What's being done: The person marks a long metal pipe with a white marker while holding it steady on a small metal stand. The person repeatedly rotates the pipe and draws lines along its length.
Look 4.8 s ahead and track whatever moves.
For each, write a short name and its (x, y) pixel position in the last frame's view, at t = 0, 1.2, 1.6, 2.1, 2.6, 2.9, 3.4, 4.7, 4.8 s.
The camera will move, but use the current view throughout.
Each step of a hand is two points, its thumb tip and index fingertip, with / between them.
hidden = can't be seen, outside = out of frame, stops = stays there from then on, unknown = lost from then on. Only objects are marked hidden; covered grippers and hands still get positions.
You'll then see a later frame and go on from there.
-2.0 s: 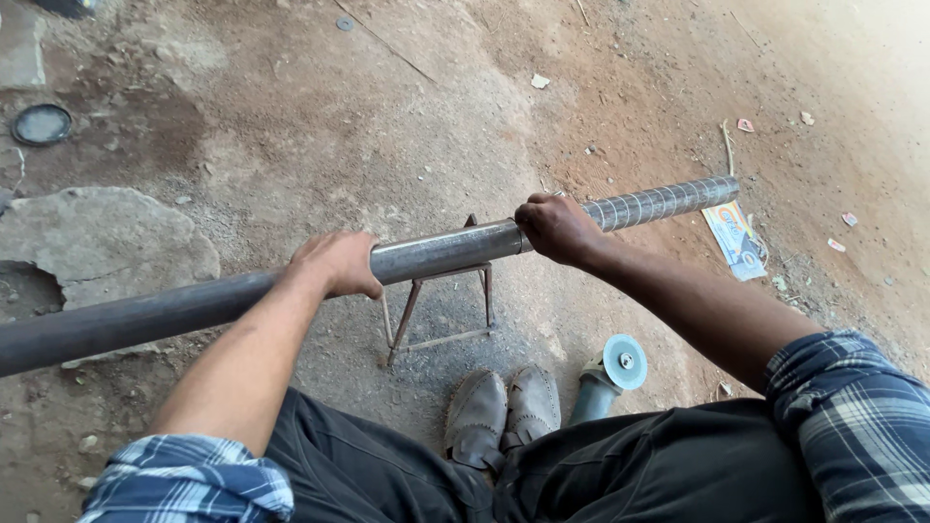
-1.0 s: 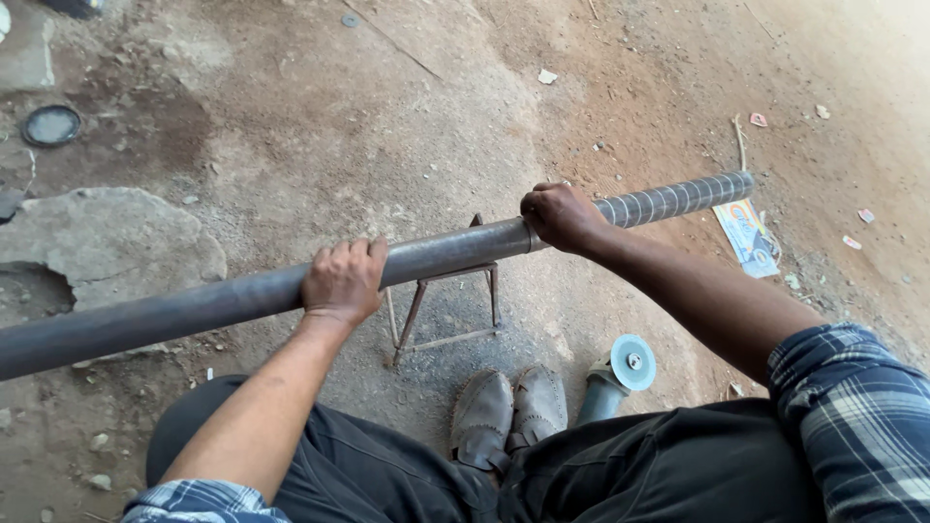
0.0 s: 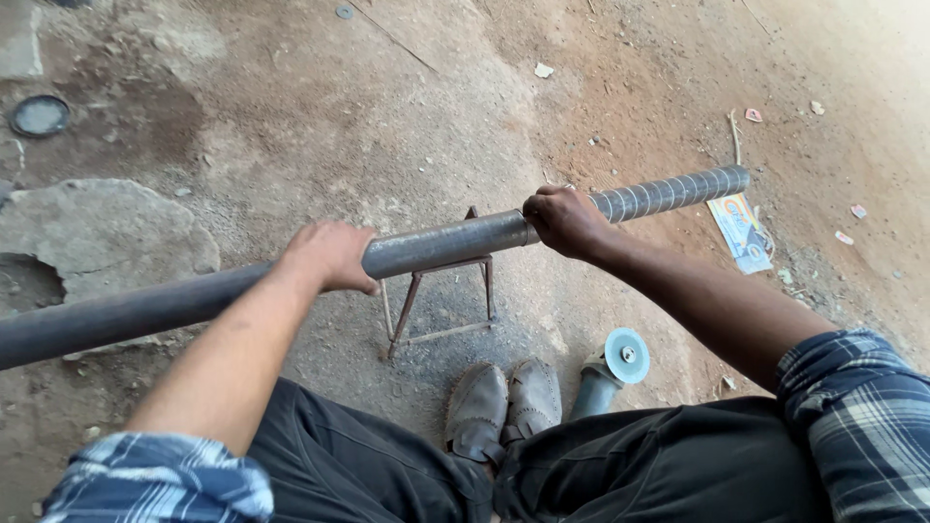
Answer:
long metal pipe: (395, 254) (396, 257) (394, 250) (396, 265) (437, 258) (430, 252) (419, 251) (396, 241) (398, 239)
small white marker: hidden hidden hidden (600, 163) (708, 185) (731, 193) hidden hidden hidden
left hand: (371, 291)/(364, 252) (362, 271)/(363, 245) (356, 281)/(357, 251) (395, 304)/(378, 237) (524, 266)/(520, 215) (516, 250)/(505, 218) (524, 258)/(505, 242) (528, 252)/(507, 208) (527, 259)/(514, 195)
right hand: (528, 216)/(524, 213) (528, 211)/(527, 215) (525, 208)/(522, 208) (605, 168)/(605, 168) (710, 186)/(715, 186) (732, 195)/(738, 196) (732, 200)/(732, 203) (738, 198)/(740, 195) (738, 198)/(740, 195)

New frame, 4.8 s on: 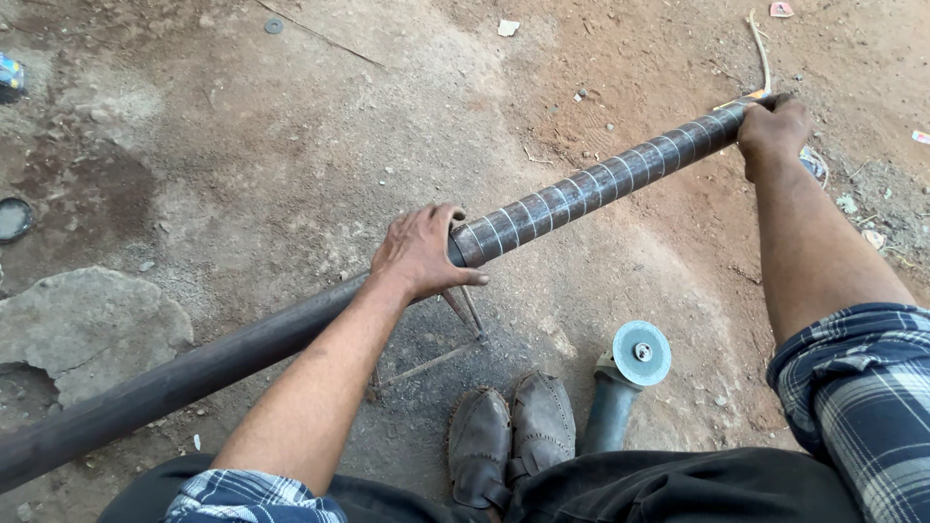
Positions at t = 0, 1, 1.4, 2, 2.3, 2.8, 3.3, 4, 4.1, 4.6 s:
long metal pipe: (341, 302) (346, 301) (344, 302) (345, 301) (344, 299) (327, 325) (341, 315) (348, 311) (350, 308) (345, 318)
left hand: (488, 281)/(460, 210) (482, 279)/(452, 234) (483, 275)/(456, 247) (486, 272)/(462, 250) (485, 270)/(460, 249) (403, 327)/(375, 231) (329, 354)/(315, 325) (341, 338)/(318, 309) (339, 340)/(319, 310) (344, 368)/(325, 322)
right hand: (754, 114)/(758, 108) (755, 112)/(763, 104) (755, 111)/(761, 104) (755, 110)/(758, 104) (758, 109)/(764, 100) (713, 93)/(720, 90) (472, 234)/(466, 232) stops

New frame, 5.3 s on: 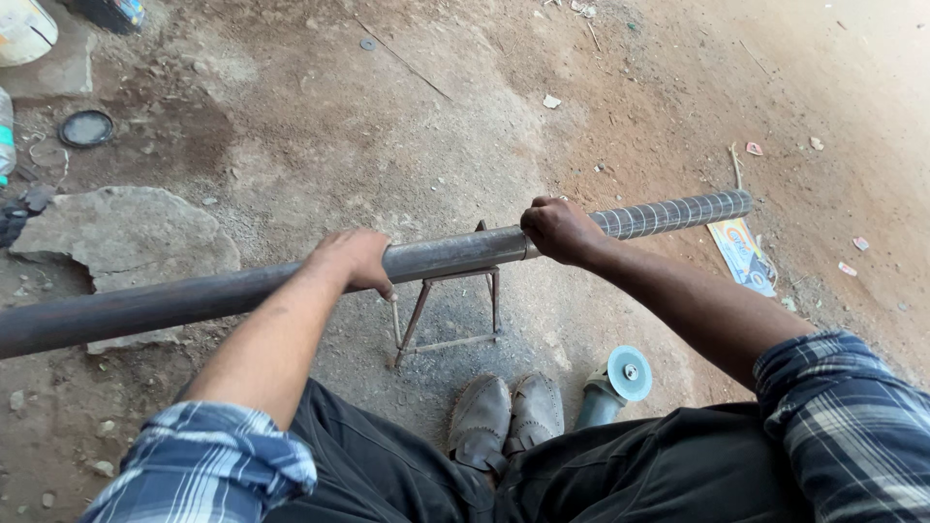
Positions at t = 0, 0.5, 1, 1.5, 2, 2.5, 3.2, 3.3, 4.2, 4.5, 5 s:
left hand: (388, 300)/(378, 266) (382, 286)/(379, 256) (381, 278)/(378, 252) (380, 290)/(375, 261) (389, 295)/(377, 262) (387, 282)/(381, 250) (394, 292)/(390, 250) (389, 289)/(385, 251) (379, 264)/(393, 231) (390, 304)/(383, 245) (411, 287)/(403, 237)
right hand: (522, 226)/(524, 228) (523, 223)/(523, 227) (523, 217)/(524, 221) (521, 217)/(522, 221) (522, 221)/(522, 223) (526, 214)/(527, 219) (530, 221)/(527, 220) (528, 220)/(528, 222) (533, 212)/(532, 218) (540, 209)/(539, 208) outside

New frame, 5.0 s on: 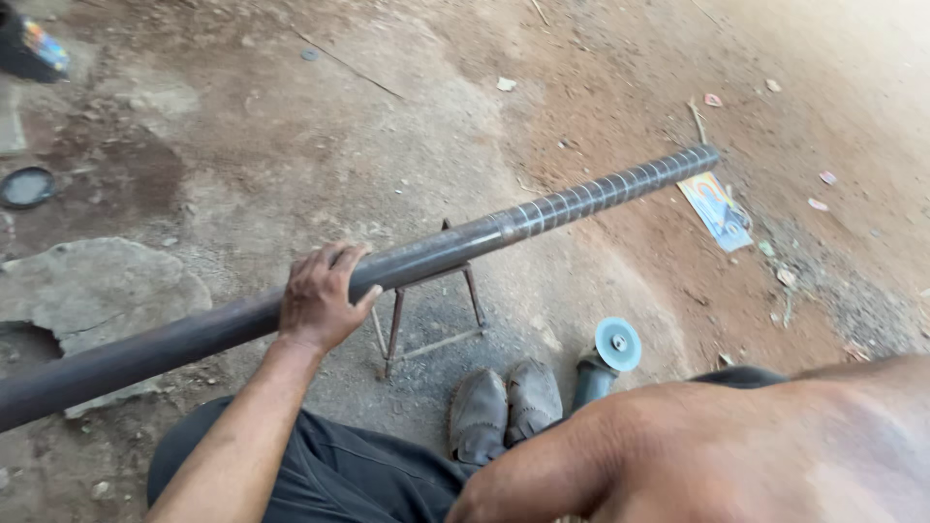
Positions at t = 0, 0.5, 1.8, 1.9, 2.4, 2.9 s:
small white marker: hidden hidden (544, 160) (544, 159) (561, 131) (701, 166)
left hand: (380, 296)/(362, 247) (375, 292)/(365, 251) (490, 248)/(476, 221) (490, 250)/(473, 225) (477, 257)/(461, 217) (479, 262)/(454, 217)
right hand: outside (631, 506)/(598, 509) (551, 160)/(544, 145) (552, 160)/(545, 146) (579, 141)/(562, 127) (709, 163)/(707, 162)

